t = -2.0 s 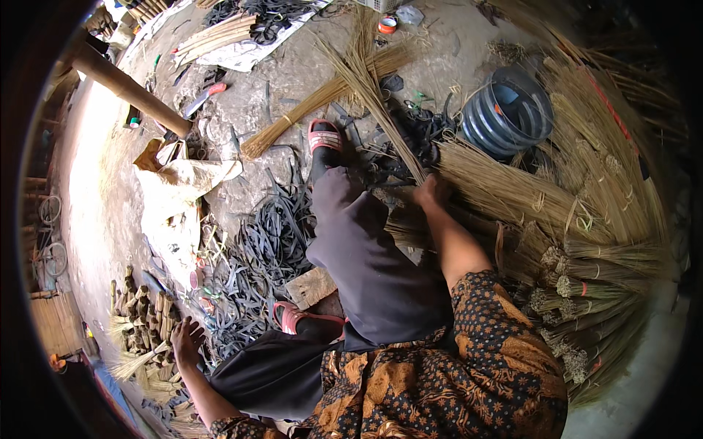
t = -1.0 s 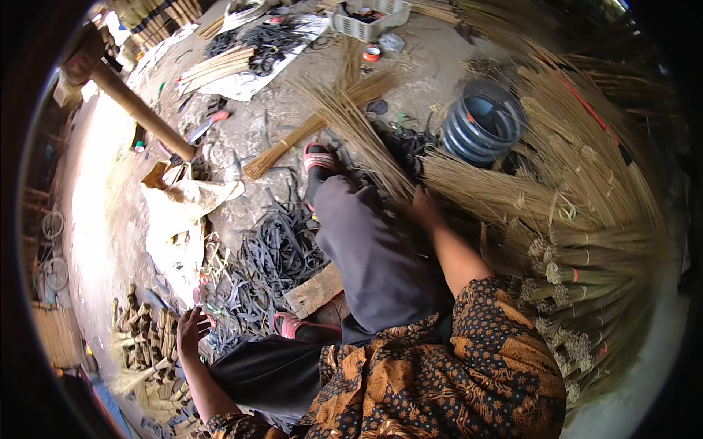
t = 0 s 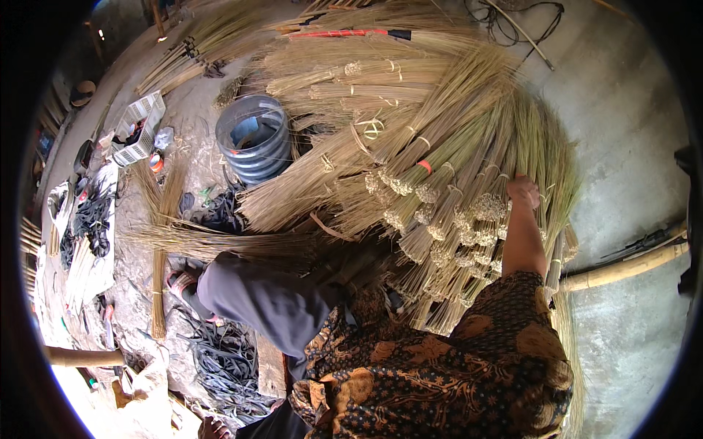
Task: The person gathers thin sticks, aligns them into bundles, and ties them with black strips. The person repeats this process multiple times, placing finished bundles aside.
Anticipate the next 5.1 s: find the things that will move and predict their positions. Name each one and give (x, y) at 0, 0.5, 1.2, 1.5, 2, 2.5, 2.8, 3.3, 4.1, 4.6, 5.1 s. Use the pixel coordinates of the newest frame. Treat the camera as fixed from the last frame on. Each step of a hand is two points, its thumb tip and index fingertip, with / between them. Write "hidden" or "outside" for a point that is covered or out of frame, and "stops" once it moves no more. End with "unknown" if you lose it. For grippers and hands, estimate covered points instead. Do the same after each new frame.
thick bundle of green sticks: (527, 148) (532, 142) (353, 110) (137, 378) (147, 429) (108, 309) (136, 362) (166, 380) (199, 364) (202, 361) (203, 373)
red tie band: hidden hidden (335, 183) (266, 285) (209, 389) (187, 293) (248, 135) (226, 434) stops
left hand: (206, 420)/(211, 416) (203, 417)/(208, 414) (170, 393)/(173, 386) (147, 388)/(142, 357) (151, 421)/(154, 408) (223, 367)/(211, 363) (201, 416)/(196, 418) (241, 364)/(247, 369) (254, 354)/(255, 349) (255, 359)/(258, 356) (252, 358)/(258, 358)
right hand: (511, 183)/(523, 183) (531, 153)/(523, 154) (322, 197)/(315, 176) (244, 372)/(228, 357) (223, 413)/(210, 400) (147, 350)/(145, 338) (246, 97)/(235, 102) (211, 388)/(188, 365) (245, 351)/(249, 353) stops

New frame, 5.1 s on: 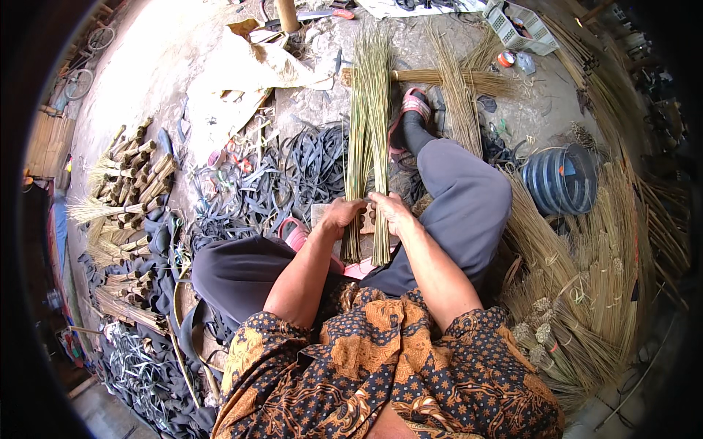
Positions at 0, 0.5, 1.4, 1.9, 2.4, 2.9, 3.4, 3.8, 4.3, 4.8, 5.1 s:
small bunch of brown sticks: (461, 110) (461, 110) (461, 110) (461, 110) (461, 110) (461, 110) (461, 110) (461, 110) (477, 159) (479, 155) (488, 150)
thick bundle of green sticks: (357, 154) (357, 141) (405, 95) (401, 86) (328, 104) (426, 89) (339, 81) (338, 59) (354, 74) (351, 75) (348, 70)
loose bunch of green sticks: (380, 148) (471, 99) (482, 147) stops
left hand: (367, 202)/(367, 208) (365, 200)/(359, 209) (395, 197)/(385, 200) (387, 181)/(380, 174) (360, 195)/(358, 183) (408, 201)/(396, 200) (362, 186)/(347, 195) (356, 185)/(341, 194) (361, 192)/(346, 199) stops
right hand: (371, 194)/(370, 200) (452, 123)/(455, 126) (514, 140)/(517, 133) (354, 129)/(350, 122) (323, 176)/(322, 169) (376, 135)/(365, 132) (519, 149)/(510, 147) (484, 210)/(490, 211) (480, 205)/(485, 205) (485, 200)/(491, 199) (494, 199)/(502, 196)

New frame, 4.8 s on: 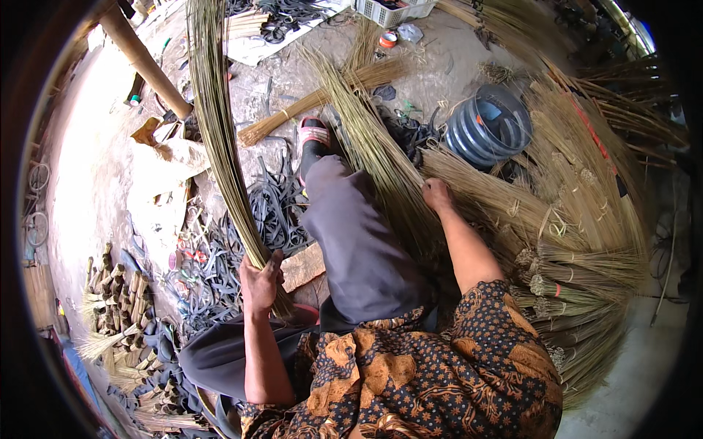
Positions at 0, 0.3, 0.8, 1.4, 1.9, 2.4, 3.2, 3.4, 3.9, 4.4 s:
small bunch of brown sticks: (393, 148) (399, 139) (412, 137) (494, 117) hidden hidden hidden hidden hidden hidden
thick bundle of green sticks: (222, 154) (217, 151) (223, 155) (231, 164) (166, 180) (250, 150) (216, 185) (214, 192) (215, 180) (214, 186)
left hand: (280, 251)/(271, 261) (279, 252)/(270, 260) (283, 247)/(276, 258) (292, 239)/(286, 249) (235, 226)/(237, 232) (288, 236)/(282, 223) (284, 245)/(270, 227) (288, 249)/(275, 232) (296, 247)/(285, 231) (307, 242)/(297, 226)
right hand: (420, 187)/(427, 182) (427, 182)/(434, 175) (439, 183)/(442, 185) (470, 191)/(442, 195) (258, 263)/(260, 215) (215, 229)/(214, 219) (226, 257)/(219, 241) (241, 256)/(235, 248) (246, 254)/(244, 249) (260, 249)/(260, 241)

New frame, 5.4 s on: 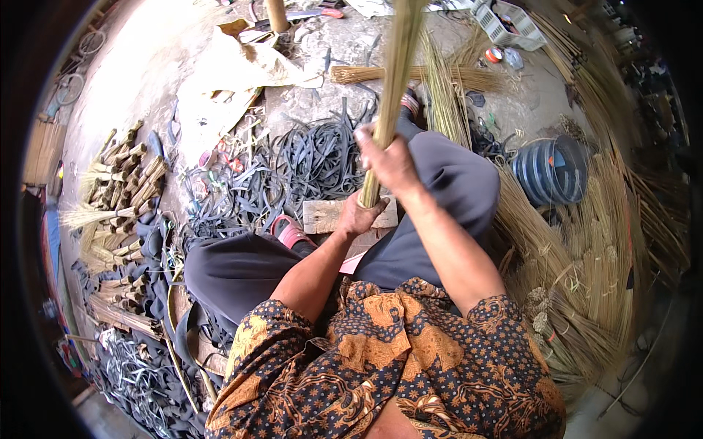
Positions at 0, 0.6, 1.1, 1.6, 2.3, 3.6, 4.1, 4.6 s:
thick bundle of green sticks: (393, 93) (427, 55) (436, 39) (295, 53) (278, 71) (349, 55) (345, 59) (415, 81)
black rubber strip: hidden hidden hidden hidden (354, 161) (283, 133) (310, 146) (333, 164)
left hand: (386, 200)/(378, 198) (390, 196)/(382, 187) (361, 185)/(348, 167) (280, 121)/(267, 117) (255, 133)/(239, 139) (289, 142)/(262, 112) (297, 159)/(290, 140) (343, 192)/(335, 177)
right hand: (357, 142)/(355, 139) (368, 125)/(360, 122) (354, 116)/(349, 120) (356, 146)/(358, 154) (348, 165)/(359, 161) (301, 141)/(303, 139) (332, 165)/(329, 166) (341, 155)/(340, 147)

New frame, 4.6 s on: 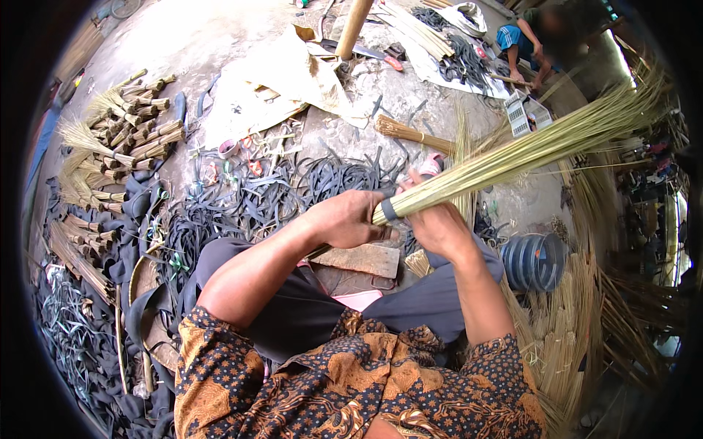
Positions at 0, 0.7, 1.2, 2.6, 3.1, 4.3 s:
thick bundle of green sticks: (483, 170) (442, 142) (462, 135) (463, 148) (453, 146) (475, 164)
black rubber strip: (389, 210) (363, 183) (386, 199) (391, 190) (392, 188) (389, 196)
left hand: (395, 237)/(386, 221) (366, 191)/(362, 173) (379, 210)/(378, 195) (383, 215)/(377, 205) (386, 195)/(366, 183) (386, 209)/(375, 193)
right hand: (401, 205)/(399, 197) (380, 182)/(369, 197) (404, 226)/(407, 234) (403, 209)/(395, 209) (405, 206)/(396, 216) (399, 187)/(407, 178)

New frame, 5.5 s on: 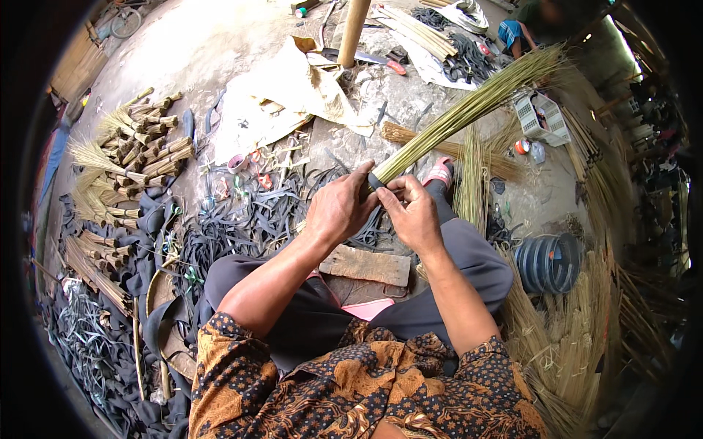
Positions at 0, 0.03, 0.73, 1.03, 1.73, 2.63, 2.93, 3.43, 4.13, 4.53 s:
thick bundle of green sticks: (439, 130) (439, 129) (454, 151) (446, 134) (478, 159) (443, 109) (421, 101) (421, 95) (346, 119) (339, 151)
black rubber strip: (376, 182) (375, 182) (382, 197) (387, 204) (388, 205) (382, 176) (374, 172) (380, 172) (398, 254) (373, 248)
left hand: (376, 195)/(366, 168) (377, 195)/(367, 166) (376, 198)/(358, 196) (371, 188)/(353, 193) (387, 216)/(379, 198) (386, 183)/(387, 178) (376, 177)/(377, 177) (370, 173)/(383, 164) (411, 137)/(405, 158) (384, 213)/(373, 229)
right hand: (381, 193)/(388, 192) (381, 192)/(388, 192) (401, 202)/(399, 222) (421, 238)/(423, 253) (405, 207)/(411, 195) (393, 198)/(403, 194) (384, 189)/(395, 180) (383, 208)/(393, 184) (381, 289)/(376, 269) (433, 243)/(428, 232)

